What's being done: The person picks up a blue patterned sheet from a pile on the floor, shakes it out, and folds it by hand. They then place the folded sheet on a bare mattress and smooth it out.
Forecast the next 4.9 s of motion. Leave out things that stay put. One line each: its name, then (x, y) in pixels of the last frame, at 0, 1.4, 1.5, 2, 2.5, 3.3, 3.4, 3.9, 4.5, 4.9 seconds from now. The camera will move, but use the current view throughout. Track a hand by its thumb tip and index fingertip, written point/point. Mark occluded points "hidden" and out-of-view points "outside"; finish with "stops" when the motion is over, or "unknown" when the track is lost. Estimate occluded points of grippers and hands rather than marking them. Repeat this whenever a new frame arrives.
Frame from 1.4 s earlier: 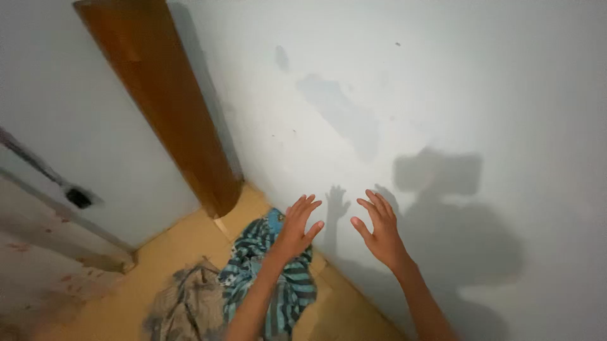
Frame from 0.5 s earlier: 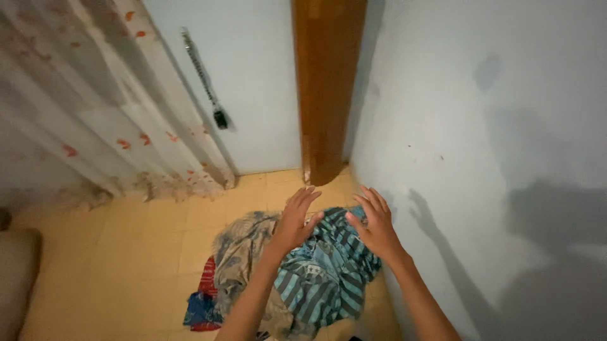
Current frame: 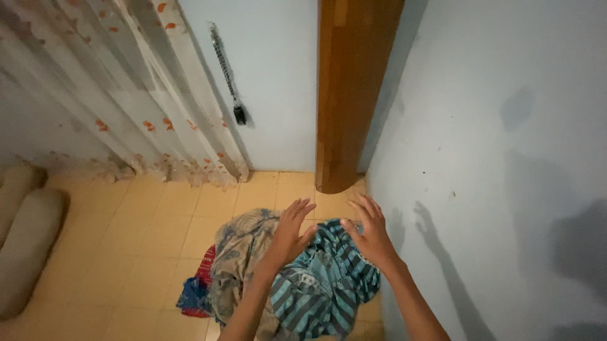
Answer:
blue striped patterned sheet: (327, 279) (327, 279) (327, 279) (337, 266) (332, 263) (318, 242) (315, 241) (295, 253) (280, 262) (282, 265)
left hand: (317, 226)/(317, 205) (295, 276)/(294, 266) (294, 277)/(291, 264) (296, 290)/(290, 276) (300, 274)/(298, 270) (287, 211)/(291, 206) (279, 208)/(283, 203) (256, 219)/(260, 211) (217, 226)/(224, 213) (214, 220)/(226, 212)
right hand: (341, 221)/(348, 204) (316, 265)/(318, 256) (313, 267)/(314, 258) (318, 278)/(318, 270) (322, 270)/(319, 267) (328, 224)/(324, 212) (328, 222)/(324, 211) (297, 215)/(298, 208) (261, 241)/(245, 217) (241, 223)/(235, 216)

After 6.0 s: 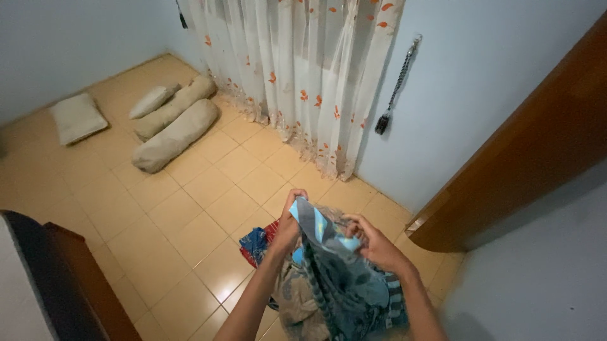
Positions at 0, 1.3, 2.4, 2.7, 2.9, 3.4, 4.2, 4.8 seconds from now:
blue striped patterned sheet: (346, 279) (336, 282) (320, 272) (330, 272) (330, 271) (332, 280) (210, 239) (121, 275)
left hand: (307, 202)/(306, 200) (301, 234)/(300, 235) (233, 225)/(229, 198) (246, 228)/(253, 207) (275, 238)/(277, 213) (298, 241)/(299, 228) (168, 251)/(160, 231) (117, 281)/(105, 275)
right hand: (358, 250)/(343, 218) (340, 225)/(333, 204) (337, 241)/(355, 245) (342, 239)/(340, 230) (338, 222)/(339, 218) (316, 227)/(316, 211) (238, 236)/(228, 226) (124, 266)/(105, 260)

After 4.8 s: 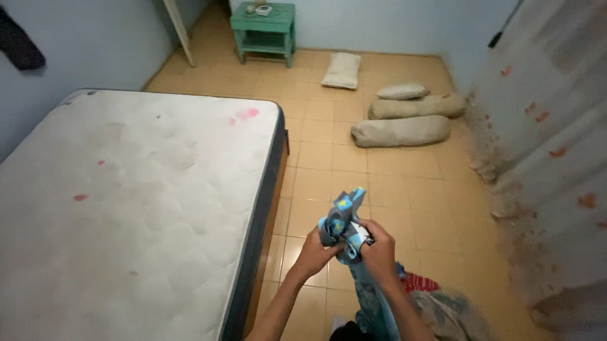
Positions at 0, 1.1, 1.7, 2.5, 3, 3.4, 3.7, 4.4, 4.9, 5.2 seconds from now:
blue striped patterned sheet: (351, 242) (381, 144) (369, 95) (358, 58) (360, 44) (355, 35) (340, 16) (318, 7) outside outside
left hand: (346, 244)/(338, 229) (364, 149)/(369, 127) (354, 105)/(357, 74) (350, 61)/(351, 48) (350, 49)/(353, 39) (345, 39)/(349, 29) (337, 9)/(337, 9) (315, 6)/(315, 4) outside outside
right hand: (358, 238)/(352, 222) (391, 152)/(387, 142) (374, 103)/(371, 94) (362, 59)/(359, 53) (359, 43)/(357, 38) (353, 29)/(355, 34) (339, 16)/(340, 20) (318, 5)/(320, 9) outside outside/(322, 1)

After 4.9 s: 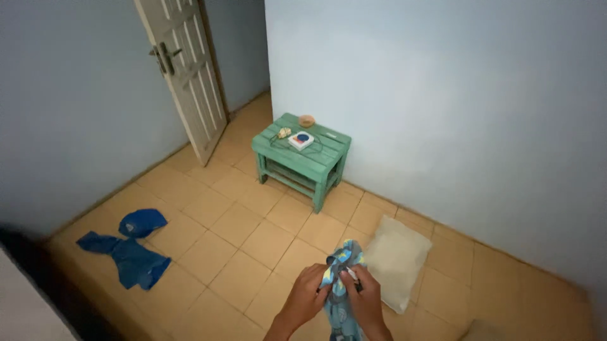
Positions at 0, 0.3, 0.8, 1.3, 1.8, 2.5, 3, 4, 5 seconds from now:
blue striped patterned sheet: (340, 282) (330, 263) (300, 208) (250, 173) (230, 148) (215, 137) (165, 138) (50, 170) outside
left hand: (329, 283)/(336, 270) (325, 261)/(326, 257) (292, 206)/(297, 199) (239, 167)/(243, 162) (219, 143)/(222, 140) (207, 134)/(207, 128) (156, 139)/(154, 133) (42, 176)/(36, 174) outside
right hand: (344, 273)/(346, 281) (335, 254)/(335, 261) (304, 203)/(306, 208) (250, 165)/(250, 171) (227, 140)/(234, 146) (210, 130)/(220, 135) (158, 130)/(167, 135) (30, 165)/(47, 167) outside

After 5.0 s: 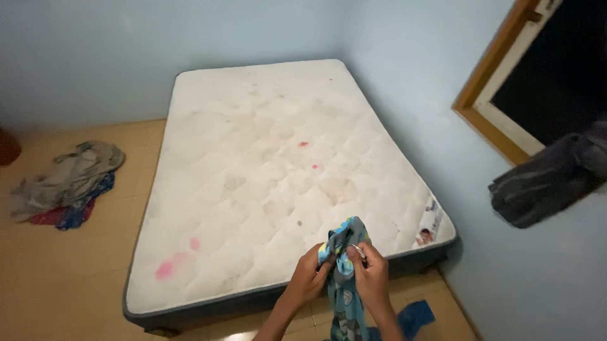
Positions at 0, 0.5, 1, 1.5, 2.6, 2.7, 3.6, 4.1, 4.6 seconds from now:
blue striped patterned sheet: (344, 275) (279, 237) (232, 215) (237, 216) (241, 223) (241, 224) (242, 237) (241, 239) (246, 247)
left hand: (329, 260)/(333, 258) (265, 219)/(265, 227) (203, 199)/(220, 200) (209, 189)/(225, 192) (227, 195)/(227, 188) (226, 193)/(230, 191) (221, 192)/(226, 193) (216, 191)/(220, 187) (246, 211)/(248, 214)
right hand: (350, 247)/(357, 264) (285, 214)/(290, 228) (245, 190)/(249, 204) (262, 188)/(257, 192) (262, 189)/(255, 186) (263, 191)/(256, 189) (254, 211)/(249, 201) (266, 203)/(265, 206) (255, 198)/(253, 206)

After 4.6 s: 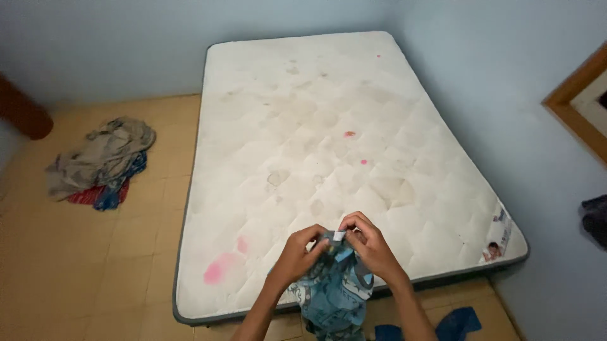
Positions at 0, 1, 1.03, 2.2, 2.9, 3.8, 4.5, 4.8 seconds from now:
blue striped patterned sheet: (334, 286) (381, 268) (385, 266) (465, 238) (453, 248) (424, 227) (389, 244) (378, 241)
left hand: (329, 240)/(330, 242) (387, 237)/(384, 240) (391, 234)/(388, 238) (453, 199)/(457, 202) (458, 202)/(464, 199) (339, 215)/(345, 212) (360, 189)/(370, 185) (358, 197)/(356, 184)
right hand: (344, 228)/(339, 235) (448, 224)/(434, 214) (453, 223)/(441, 213) (514, 214)/(512, 198) (459, 207)/(460, 202) (522, 155)/(523, 152) (363, 206)/(365, 190) (383, 189)/(376, 178)

